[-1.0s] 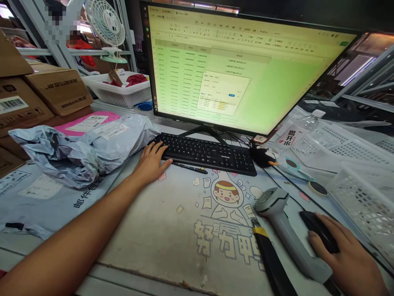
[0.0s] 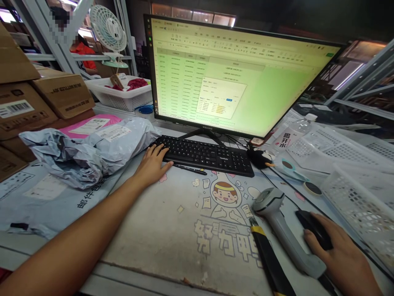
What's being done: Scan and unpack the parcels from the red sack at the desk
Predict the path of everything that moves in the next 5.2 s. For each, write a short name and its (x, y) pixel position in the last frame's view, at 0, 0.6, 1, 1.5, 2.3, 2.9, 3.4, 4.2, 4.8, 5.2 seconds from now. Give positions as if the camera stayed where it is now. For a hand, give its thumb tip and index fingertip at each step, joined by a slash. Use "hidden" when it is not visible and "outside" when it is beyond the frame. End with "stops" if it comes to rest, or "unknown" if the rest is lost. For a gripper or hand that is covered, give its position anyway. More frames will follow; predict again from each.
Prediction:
black computer mouse: (313, 229) (310, 229) (308, 227) (309, 227) (308, 221) (310, 228) (309, 227) stops
right hand: (305, 229)/(308, 213) (303, 228)/(301, 212) (302, 228)/(299, 211) (302, 227)/(299, 210) (302, 222)/(300, 207) (303, 228)/(298, 210) (303, 229)/(298, 211) unknown

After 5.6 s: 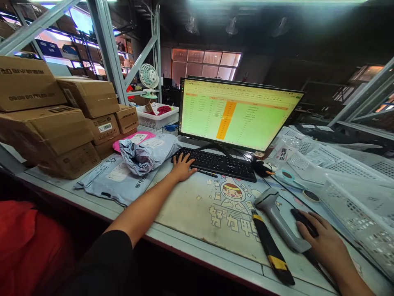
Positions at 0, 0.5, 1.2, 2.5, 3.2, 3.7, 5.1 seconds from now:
crumpled grey mailer bag: (148, 153) (148, 153) (152, 151) (204, 227) (197, 220) (196, 218) (202, 208)
grey barcode scanner: (278, 219) (278, 219) (278, 219) (278, 219) (281, 196) (254, 202) (280, 221)
black computer mouse: (304, 223) (304, 223) (302, 220) (313, 238) stops

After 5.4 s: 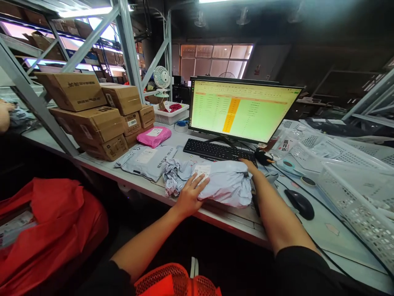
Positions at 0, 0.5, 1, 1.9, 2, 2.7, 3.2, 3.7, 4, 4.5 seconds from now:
crumpled grey mailer bag: (208, 181) (188, 157) (196, 166) (205, 175) (203, 180) (200, 188) (202, 193) (197, 192) (197, 191) (196, 194)
black and yellow utility knife: (258, 207) (256, 202) (201, 157) (233, 177) (261, 209) stops
pale shrink-wrapped beauty box: hidden hidden hidden hidden hidden hidden hidden (198, 180) (192, 179) (178, 206)
left hand: (204, 196)/(209, 180) (170, 158)/(173, 171) (181, 164)/(180, 178) (193, 185)/(192, 166) (197, 191)/(195, 166) (212, 182)/(202, 185) (217, 188)/(207, 189) (202, 201)/(192, 212) (178, 187)/(178, 181) (180, 220)/(186, 169)
right hand: (233, 163)/(237, 161) (254, 205)/(256, 197) (206, 161)/(200, 150) (226, 178)/(225, 168) (212, 173)/(213, 162) (209, 164)/(207, 164) (197, 162)/(194, 163) (201, 155)/(201, 156) (196, 159)/(194, 159) (205, 173)/(204, 180)

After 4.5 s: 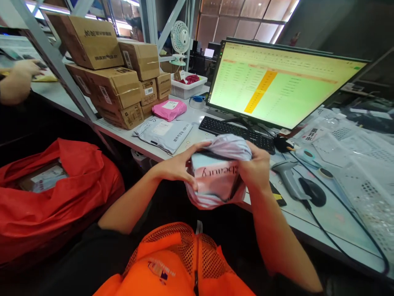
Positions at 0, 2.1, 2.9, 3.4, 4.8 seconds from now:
pale shrink-wrapped beauty box: (214, 175) hidden (228, 151) (222, 166) (220, 145)

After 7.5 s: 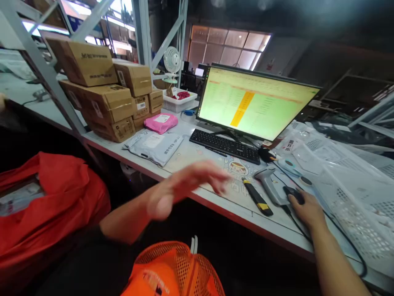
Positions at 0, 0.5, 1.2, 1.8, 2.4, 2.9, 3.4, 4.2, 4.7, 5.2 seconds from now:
flat China Post mailer: (153, 146) (154, 143) (154, 143) (194, 169) (208, 141) (204, 184) stops
grey barcode scanner: (272, 186) (272, 186) (272, 186) (272, 186) (266, 179) (279, 161) (235, 169) (272, 179) (275, 184) (275, 184)
right hand: (290, 192)/(293, 188) (289, 192)/(292, 189) (289, 193)/(292, 188) (292, 187)/(296, 183) (262, 186)/(269, 182) (273, 171)/(282, 179) (232, 179)/(233, 176) (265, 179)/(276, 180) (241, 159)/(245, 153) (235, 153)/(240, 152)

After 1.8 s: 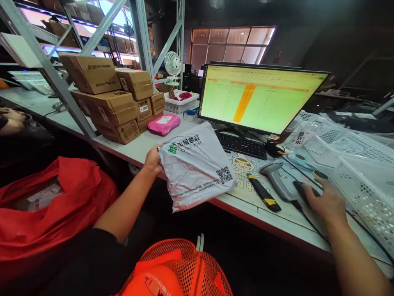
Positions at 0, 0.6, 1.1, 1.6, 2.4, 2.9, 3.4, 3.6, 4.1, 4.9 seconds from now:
flat China Post mailer: (196, 166) (204, 135) (205, 180) (203, 181) (206, 182) (207, 181) (206, 181) (207, 180) (208, 179) (205, 166)
grey barcode scanner: (279, 181) (273, 174) (284, 153) (234, 162) (279, 174) (281, 178) stops
black and yellow utility knife: (263, 192) (263, 192) (263, 192) (263, 192) (263, 192) (263, 192) (263, 192) (263, 192) (263, 192) (247, 160)
left hand: (168, 144)/(169, 148) (191, 155)/(194, 142) (212, 212)/(226, 195) outside/(252, 283) (191, 198)/(204, 179) (191, 193)/(204, 179) (191, 194)/(204, 178) (191, 193)/(204, 179) (192, 189)/(205, 176) (190, 157)/(190, 165)
right hand: (303, 181)/(308, 177) (269, 181)/(277, 177) (277, 164)/(288, 173) (232, 173)/(234, 170) (272, 174)/(284, 175) (245, 155)/(250, 149) (239, 149)/(245, 148) (238, 150)/(245, 146) (235, 152)/(242, 146) (254, 162)/(250, 154)

